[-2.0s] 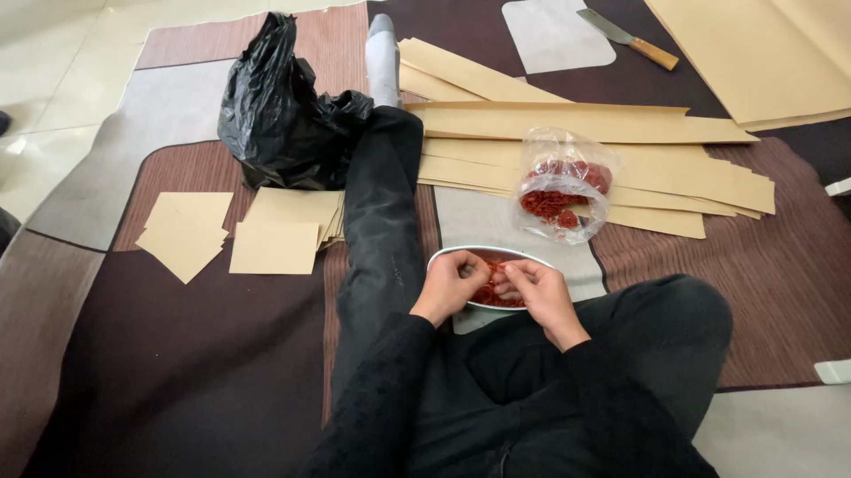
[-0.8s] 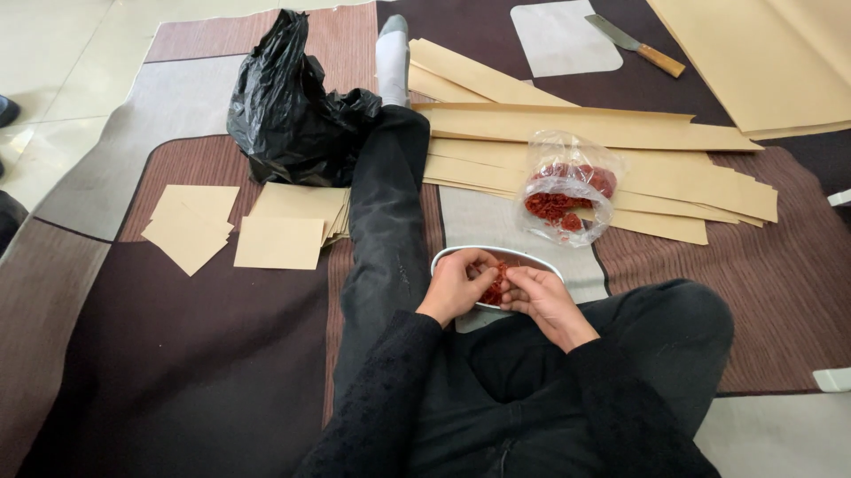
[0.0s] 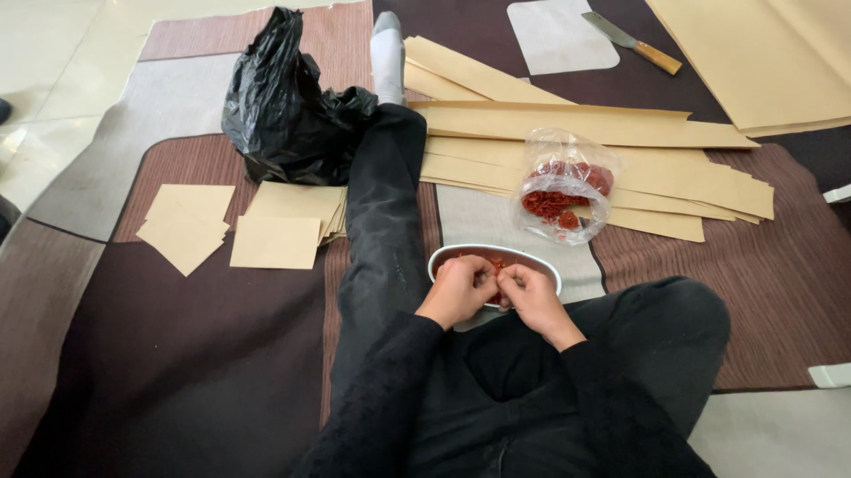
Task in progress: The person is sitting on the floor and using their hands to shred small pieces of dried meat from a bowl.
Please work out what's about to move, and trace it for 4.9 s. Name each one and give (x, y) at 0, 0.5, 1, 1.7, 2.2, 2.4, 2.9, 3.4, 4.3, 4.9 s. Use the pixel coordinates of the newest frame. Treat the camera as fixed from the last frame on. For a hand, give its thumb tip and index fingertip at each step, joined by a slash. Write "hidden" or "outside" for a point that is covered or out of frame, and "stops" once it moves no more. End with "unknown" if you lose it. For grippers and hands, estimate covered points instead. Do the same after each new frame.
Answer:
right hand: (498, 277)/(495, 282) (505, 275)/(499, 283) (502, 275)/(497, 281) (502, 278)/(496, 287) (504, 274)/(499, 284) (498, 272)/(491, 280) (508, 258)/(498, 266) (507, 266)/(501, 270) (505, 268)/(497, 280) (495, 277)/(491, 273)

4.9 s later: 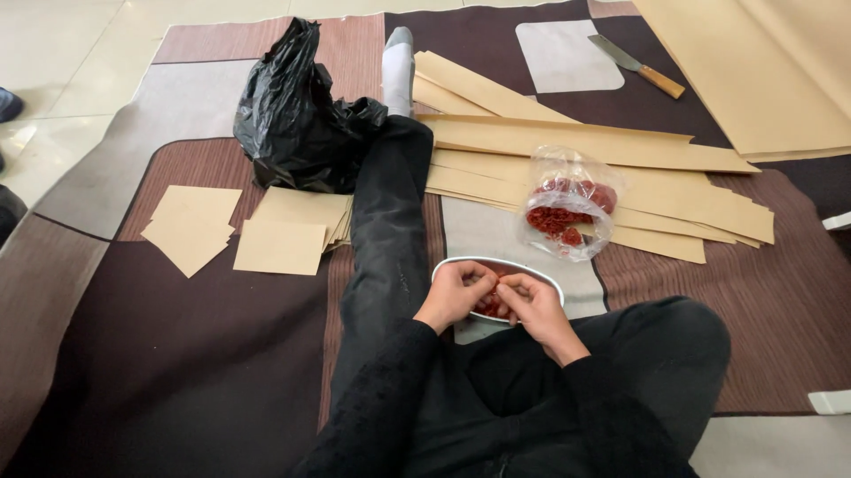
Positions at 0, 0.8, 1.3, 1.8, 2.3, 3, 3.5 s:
right hand: (500, 287)/(496, 283) (505, 284)/(501, 285) (503, 283)/(497, 290) (507, 281)/(505, 295) (501, 289)/(502, 283) (515, 283)/(516, 281) (516, 286)/(511, 282)

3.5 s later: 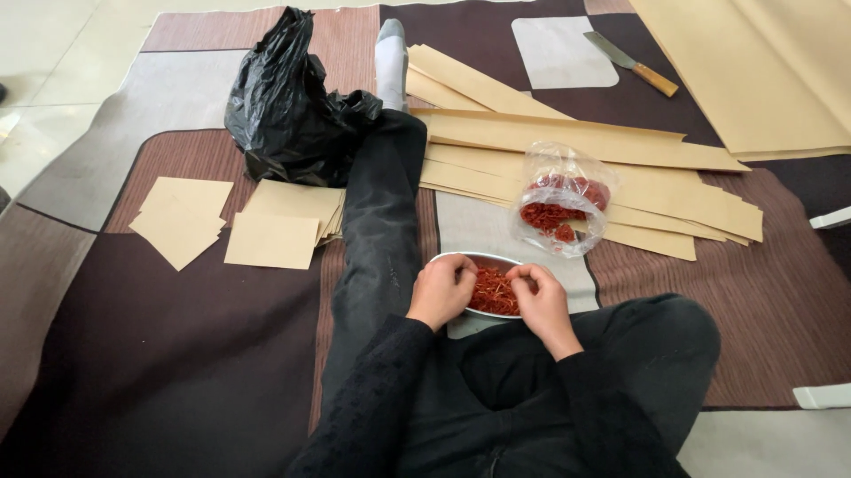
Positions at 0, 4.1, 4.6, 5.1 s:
left hand: (469, 274)/(475, 275) (650, 254)/(611, 157) (545, 243)/(529, 186) (504, 238)/(491, 203)

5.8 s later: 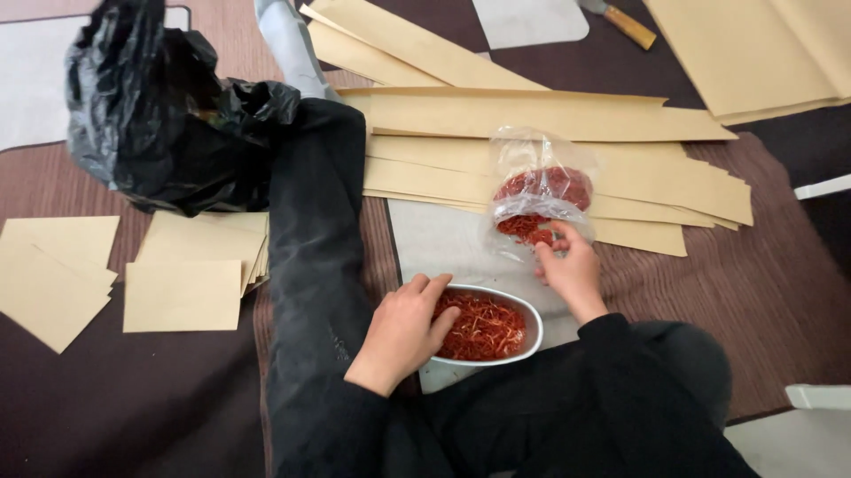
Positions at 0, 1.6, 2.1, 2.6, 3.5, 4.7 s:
small chunk of red dried meat: (543, 238) hidden hidden hidden (475, 364) (471, 358)

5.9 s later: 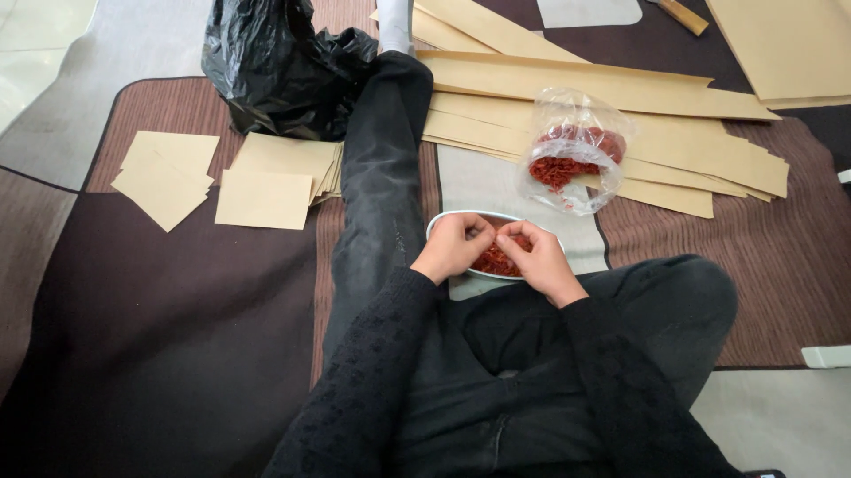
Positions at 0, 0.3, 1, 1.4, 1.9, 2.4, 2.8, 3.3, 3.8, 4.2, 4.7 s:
right hand: (499, 239)/(499, 236) (503, 233)/(503, 233) (496, 238)/(498, 236) (503, 237)/(498, 242) (501, 243)/(497, 242) (507, 240)/(503, 239) (513, 242)/(508, 237) (530, 232)/(518, 208) (518, 235)/(516, 209) stops

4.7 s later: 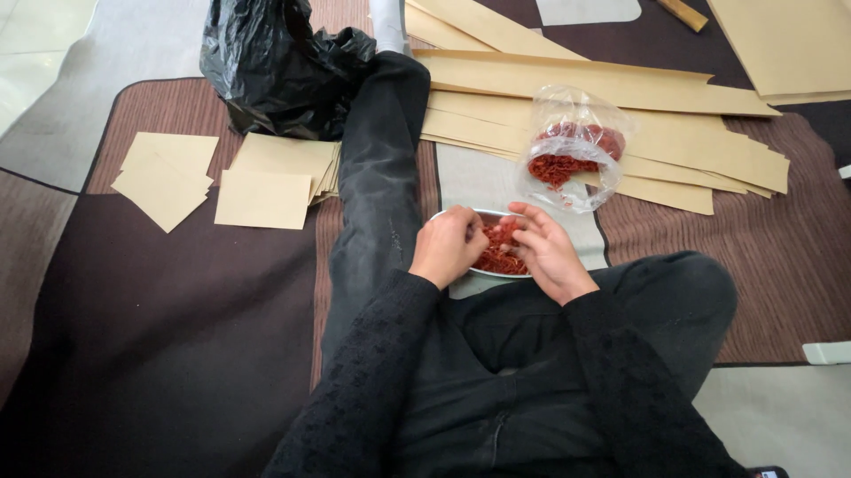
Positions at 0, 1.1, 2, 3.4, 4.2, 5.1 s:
right hand: (514, 232)/(511, 203) (520, 230)/(515, 201) (502, 236)/(497, 234) (506, 234)/(498, 236) (502, 236)/(495, 240) (510, 231)/(502, 240)

